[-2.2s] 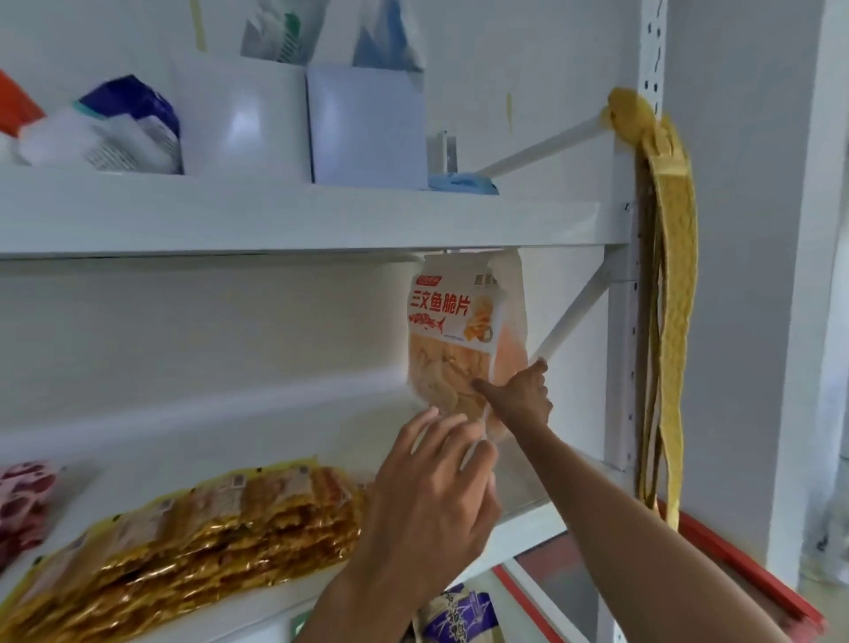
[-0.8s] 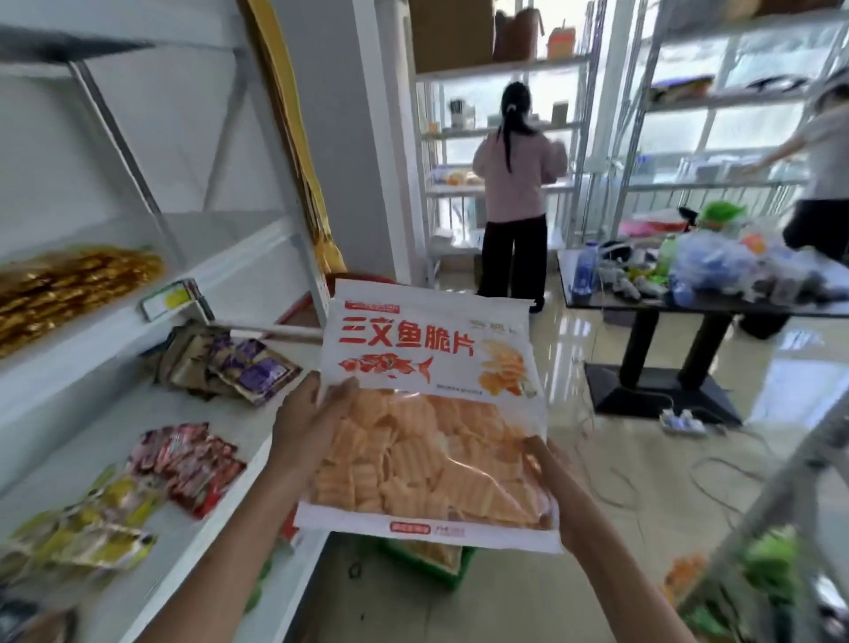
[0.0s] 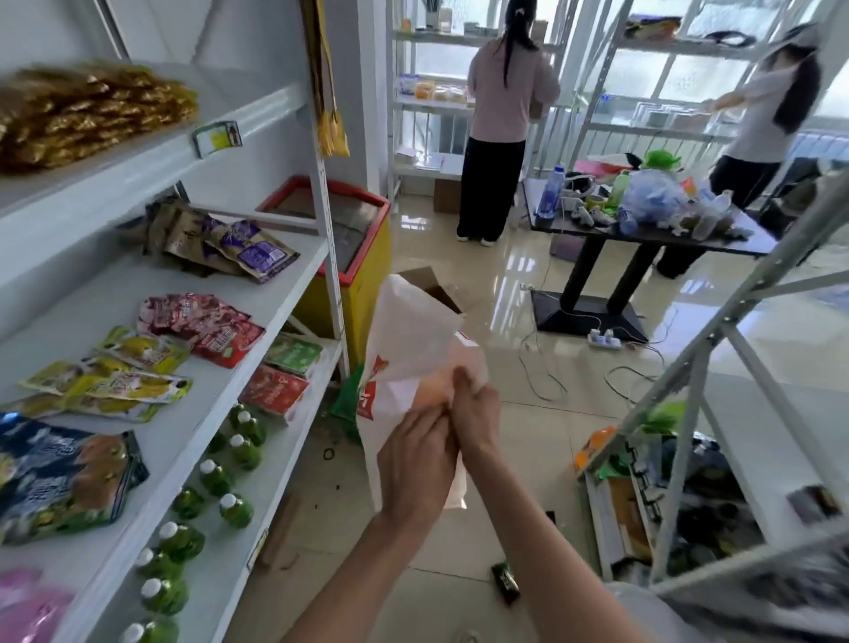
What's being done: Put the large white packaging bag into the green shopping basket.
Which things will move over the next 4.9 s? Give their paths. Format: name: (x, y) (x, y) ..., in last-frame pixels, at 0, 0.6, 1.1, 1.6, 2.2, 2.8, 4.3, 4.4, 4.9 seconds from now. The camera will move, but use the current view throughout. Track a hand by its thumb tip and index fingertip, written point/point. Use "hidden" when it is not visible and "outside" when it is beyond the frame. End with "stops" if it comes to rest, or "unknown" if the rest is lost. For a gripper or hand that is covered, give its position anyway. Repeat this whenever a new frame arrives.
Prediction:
large white salmon chips bag: (414, 384) (429, 399) (449, 394) (427, 419) (428, 467) (407, 430) (405, 364) (403, 369) (398, 402)
left hand: (457, 437)/(453, 416) (351, 396)/(333, 386) (376, 377)/(356, 372) (466, 450)/(441, 425) (404, 417)/(401, 426) (340, 434)/(324, 426) (380, 362)/(369, 363) (383, 364)/(370, 360) (391, 390)/(372, 387)
right hand: (459, 366)/(447, 387) (493, 353)/(489, 361) (556, 370)/(571, 363) (477, 382)/(464, 422) (465, 402)/(474, 440) (480, 395)/(454, 423) (431, 363)/(431, 368) (426, 369)/(428, 374) (410, 401)/(419, 409)

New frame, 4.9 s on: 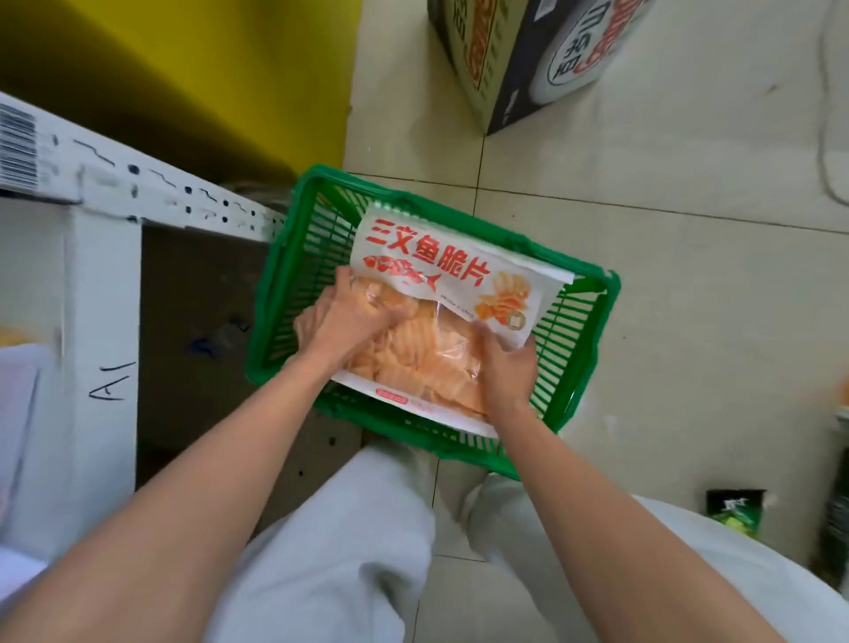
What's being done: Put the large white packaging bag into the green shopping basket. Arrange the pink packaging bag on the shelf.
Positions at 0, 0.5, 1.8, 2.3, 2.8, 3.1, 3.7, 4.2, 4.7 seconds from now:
large white salmon chips bag: (438, 322) (435, 345) stops
left hand: (413, 302)/(351, 266) (271, 404)/(124, 264) unknown
right hand: (476, 319)/(500, 327) (457, 441)/(513, 301) unknown

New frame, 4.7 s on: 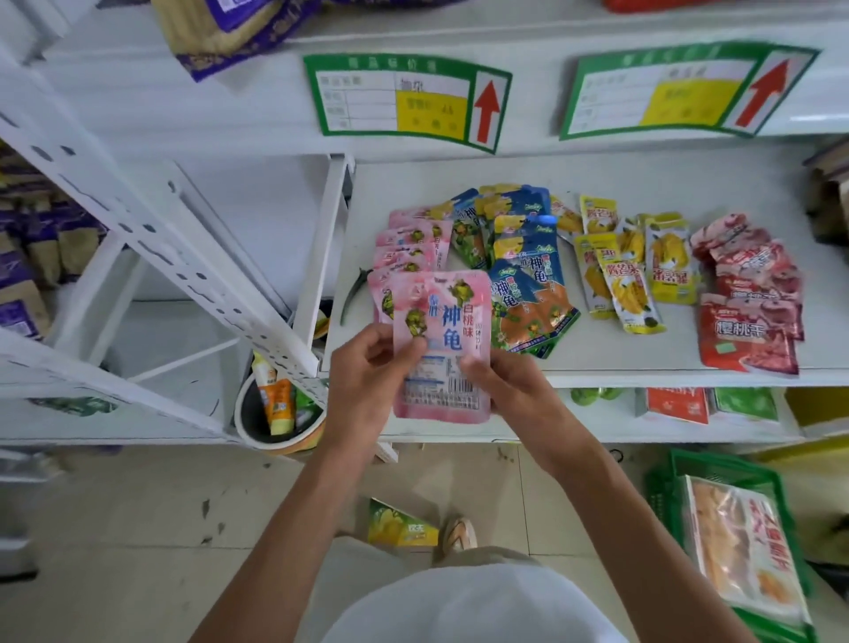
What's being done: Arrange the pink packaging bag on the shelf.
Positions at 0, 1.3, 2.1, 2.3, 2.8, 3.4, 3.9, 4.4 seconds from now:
pink turtle snack pouch: (442, 346) (444, 352) (451, 337) (435, 323) (437, 347) (428, 345) (419, 342) (423, 336)
left hand: (421, 342)/(416, 344) (422, 352)/(415, 372) (418, 338)/(390, 330) (438, 333)/(447, 333) (426, 336)/(433, 359) (411, 357)/(411, 361) (394, 360)/(387, 344) (400, 359)/(392, 336)
right hand: (471, 348)/(444, 354) (479, 336)/(478, 375) (482, 345)/(477, 383) (451, 381)/(435, 365) (474, 365)/(472, 378) (462, 363)/(458, 374) (454, 358)/(450, 371) (456, 353)/(451, 362)

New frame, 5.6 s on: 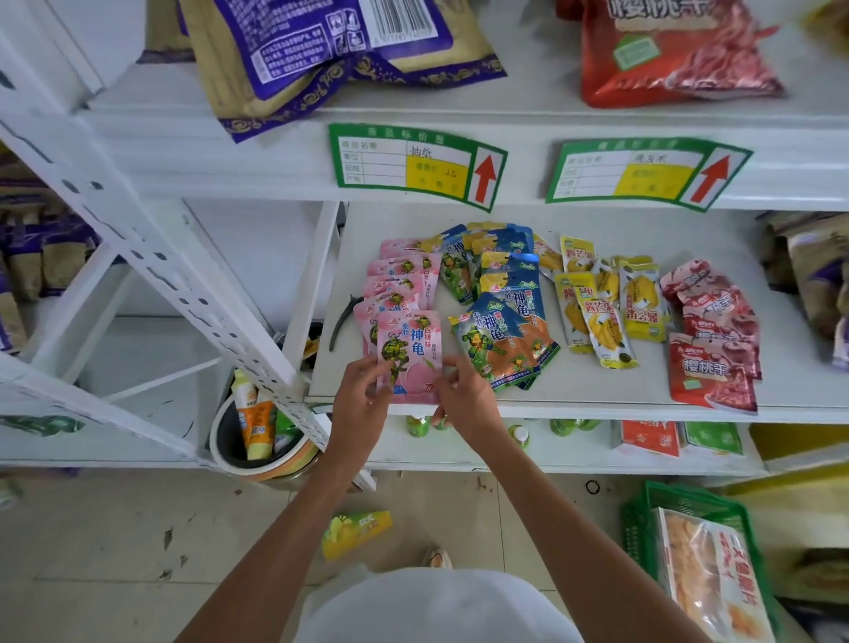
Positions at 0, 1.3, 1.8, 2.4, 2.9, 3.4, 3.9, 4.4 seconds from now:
pink turtle snack pouch: (409, 355) (387, 348) (386, 334) (380, 323) stops
pink turtle snack pouch: (382, 310) (372, 303) (392, 271) (436, 282) (492, 341) (381, 426) (302, 428) (247, 421)
left hand: (387, 382)/(391, 365) (363, 379)/(361, 369) (370, 348)/(363, 331) (421, 328)/(418, 335) (444, 341)/(443, 341) (427, 372)/(418, 377) (393, 384)/(390, 387) (370, 387)/(373, 378)
right hand: (440, 376)/(437, 367) (426, 331)/(434, 335) (457, 319)/(467, 333) (466, 338)/(465, 365) (485, 362)/(486, 379) (448, 385)/(452, 408) (430, 395)/(413, 417) (412, 385)/(396, 411)

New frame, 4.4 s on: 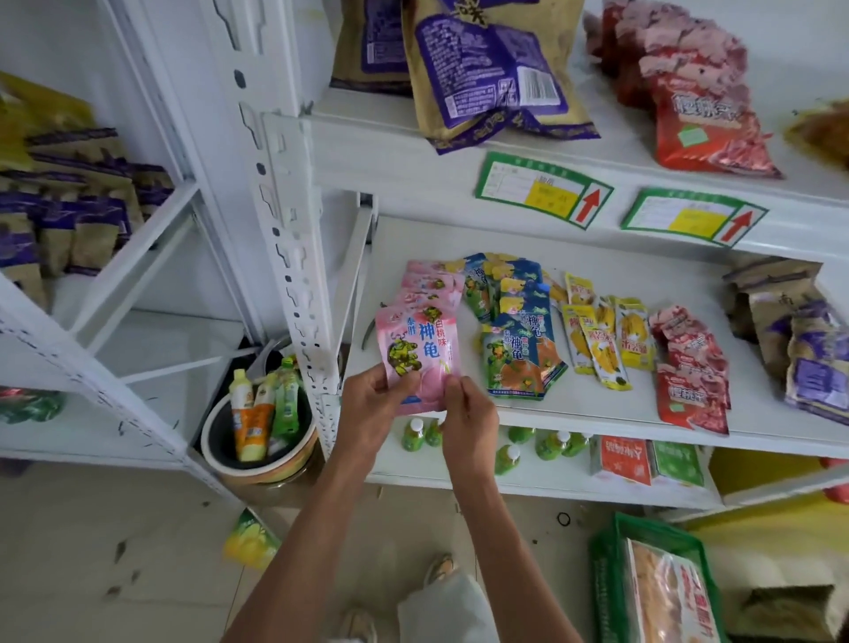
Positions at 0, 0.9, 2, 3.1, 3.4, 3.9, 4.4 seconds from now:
pink turtle snack pouch: (418, 358) (419, 368) (433, 372) (435, 369) (440, 363) (438, 371) (452, 387)
left hand: (422, 377)/(420, 371) (396, 379)/(404, 399) (403, 371)/(411, 380) (437, 377)/(437, 360) (457, 393)/(456, 358) (428, 352)/(442, 342) (428, 369)/(427, 377)
right hand: (457, 379)/(442, 401) (441, 384)/(438, 407) (451, 400)/(437, 416) (437, 401)/(433, 380) (457, 396)/(455, 365) (459, 388)/(463, 380) (474, 409)/(480, 419)

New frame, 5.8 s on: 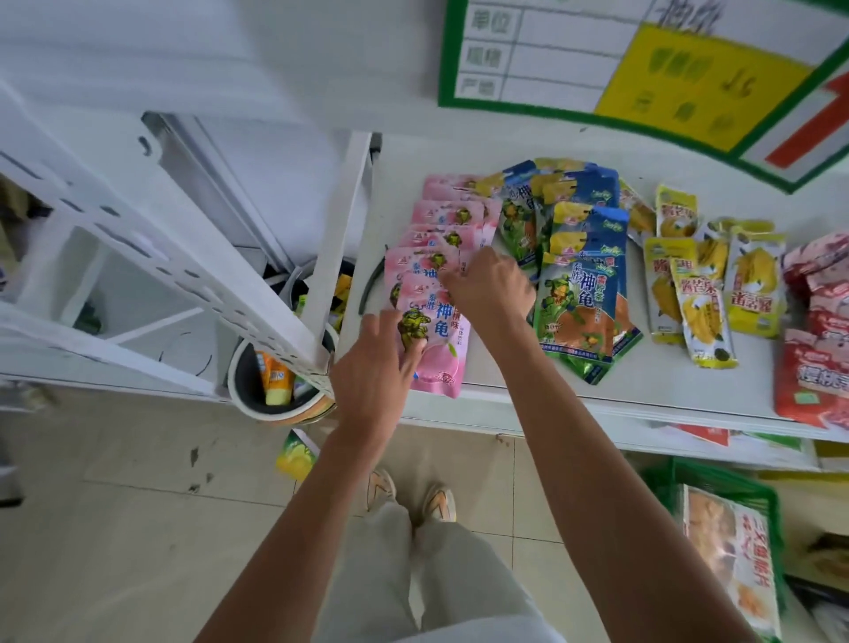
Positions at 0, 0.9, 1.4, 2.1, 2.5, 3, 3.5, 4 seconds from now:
pink turtle snack pouch: (419, 270) (518, 203) (488, 309) (465, 322) (474, 308) (474, 328) (477, 303) (456, 330)
pink turtle snack pouch: (431, 334) (432, 330) (430, 296) (430, 296) (430, 296) (430, 296) (430, 296) hidden
left hand: (424, 337)/(395, 322) (452, 372)/(424, 335) (423, 333)/(435, 331) (454, 342)/(445, 354) (445, 334)/(427, 320) (447, 340)/(446, 338) (464, 329)/(456, 305) (435, 331)/(439, 330)
right hand: (452, 268)/(476, 275) (557, 192)/(563, 200) (534, 283)/(539, 295) (482, 357)/(477, 367) (506, 345)/(487, 353) (499, 345)/(487, 374) (497, 335)/(468, 337) (491, 341)/(492, 361)

